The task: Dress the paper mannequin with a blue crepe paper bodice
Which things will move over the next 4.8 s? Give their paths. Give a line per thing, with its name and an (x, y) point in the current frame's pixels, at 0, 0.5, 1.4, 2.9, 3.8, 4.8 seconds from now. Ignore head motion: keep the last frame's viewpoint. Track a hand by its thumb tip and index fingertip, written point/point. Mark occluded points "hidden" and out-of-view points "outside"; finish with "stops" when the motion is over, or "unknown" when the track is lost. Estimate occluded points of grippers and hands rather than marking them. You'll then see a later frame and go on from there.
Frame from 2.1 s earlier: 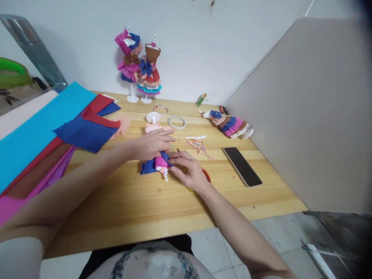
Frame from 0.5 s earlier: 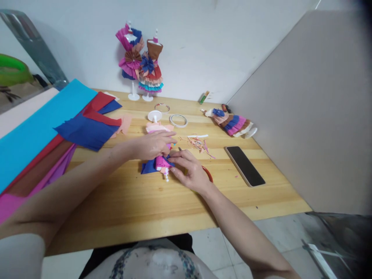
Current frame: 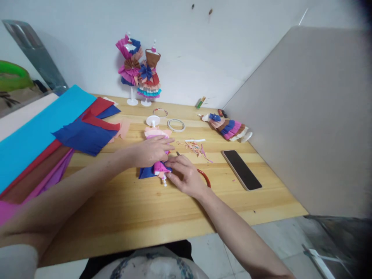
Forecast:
blue crepe paper bodice: (151, 169) (153, 166) (159, 164) (160, 166) stops
left hand: (162, 160)/(164, 164) (158, 150)/(161, 157) (156, 156)/(157, 159) (162, 157)/(161, 160) (164, 156)/(166, 158) (164, 156)/(171, 150)

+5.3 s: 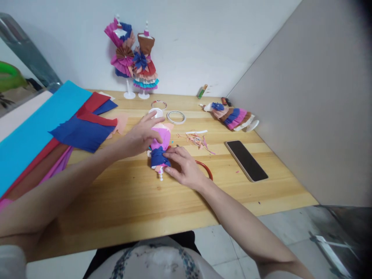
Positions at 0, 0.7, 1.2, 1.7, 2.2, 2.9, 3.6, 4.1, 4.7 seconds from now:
mannequin with pink paper skirt: (159, 145) (159, 145) (161, 136) (153, 106) (149, 100) (146, 98) stops
blue crepe paper bodice: (159, 157) (159, 160) (165, 142) (159, 90) (153, 84) (150, 85) stops
left hand: (152, 137)/(159, 145) (156, 157)/(165, 155) (158, 147)/(172, 139) (157, 94)/(163, 88) (150, 83)/(157, 76) (148, 75)/(149, 62) (146, 73)/(150, 69) (146, 69)/(150, 67) (134, 73)/(144, 68)
right hand: (163, 169)/(160, 156) (176, 160)/(165, 157) (176, 147)/(172, 138) (165, 93)/(163, 89) (157, 89)/(158, 82) (159, 79)/(160, 66) (154, 70)/(152, 70) (150, 78)/(150, 69) (162, 80)/(161, 68)

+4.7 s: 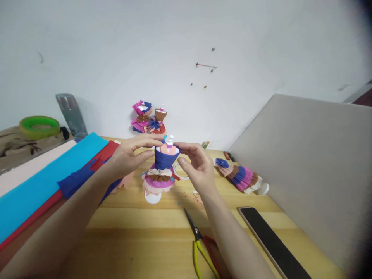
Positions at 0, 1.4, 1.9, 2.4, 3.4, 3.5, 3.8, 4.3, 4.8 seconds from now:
mannequin with pink paper skirt: (161, 172) (160, 172) (161, 172) (162, 172) (162, 173) (161, 172) (156, 170) (154, 170) (150, 169)
blue crepe paper bodice: (165, 160) (165, 160) (165, 161) (166, 161) (165, 164) (165, 162) (158, 161) (155, 160) (154, 159)
left hand: (156, 151)/(164, 148) (156, 147)/(162, 138) (160, 146)/(164, 137) (162, 147)/(164, 141) (170, 159)/(170, 147) (167, 156)/(166, 145) (159, 146)/(159, 144) (158, 160)/(160, 147) (153, 165)/(157, 132)
right hand: (178, 158)/(177, 148) (179, 155)/(177, 148) (176, 160)/(176, 140) (177, 160)/(175, 144) (175, 166)/(166, 154) (173, 167)/(166, 154) (172, 167)/(166, 158) (170, 169)/(166, 166) (168, 168)/(166, 163)

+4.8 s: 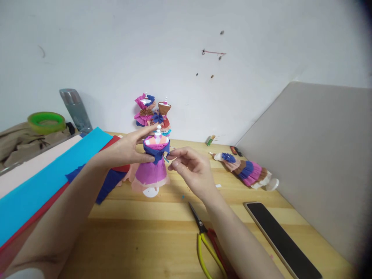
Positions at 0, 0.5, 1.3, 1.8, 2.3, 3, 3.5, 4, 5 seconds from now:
mannequin with pink paper skirt: (153, 163) (152, 163) (152, 158) (150, 163) (150, 164) (147, 166) (147, 167) (146, 169) (148, 171)
left hand: (156, 159)/(160, 125) (157, 157)/(159, 126) (160, 150)/(163, 124) (154, 162)/(157, 120) (149, 160)/(155, 136) (154, 155)/(153, 144) (156, 154)/(154, 144) (144, 160)/(153, 150) (145, 161)/(147, 140)
right hand: (171, 162)/(169, 157) (165, 168)/(158, 153) (186, 172)/(178, 168) (178, 191)/(175, 189) (159, 182)/(157, 177) (152, 158)/(160, 163) (154, 157)/(158, 164) (155, 161)/(159, 162) (158, 164)/(162, 165)

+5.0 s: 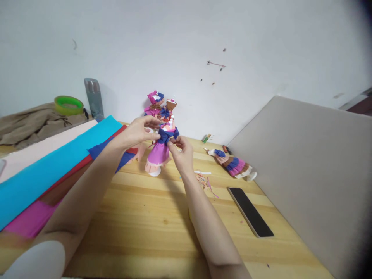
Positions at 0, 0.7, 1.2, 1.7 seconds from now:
left hand: (162, 137)/(162, 124) (166, 140)/(169, 116) (168, 140)/(173, 116) (169, 139)/(176, 119)
right hand: (169, 142)/(171, 144) (198, 199)/(198, 201) (202, 213)/(196, 204) (198, 210)/(197, 205)

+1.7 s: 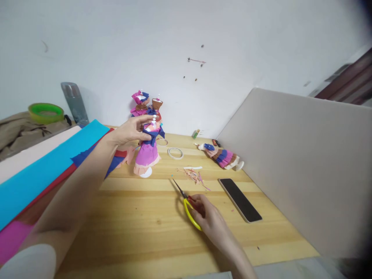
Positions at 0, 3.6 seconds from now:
scissors with red and yellow handles: (188, 202) (202, 193)
right hand: (190, 207)/(189, 202) (201, 186)/(200, 190)

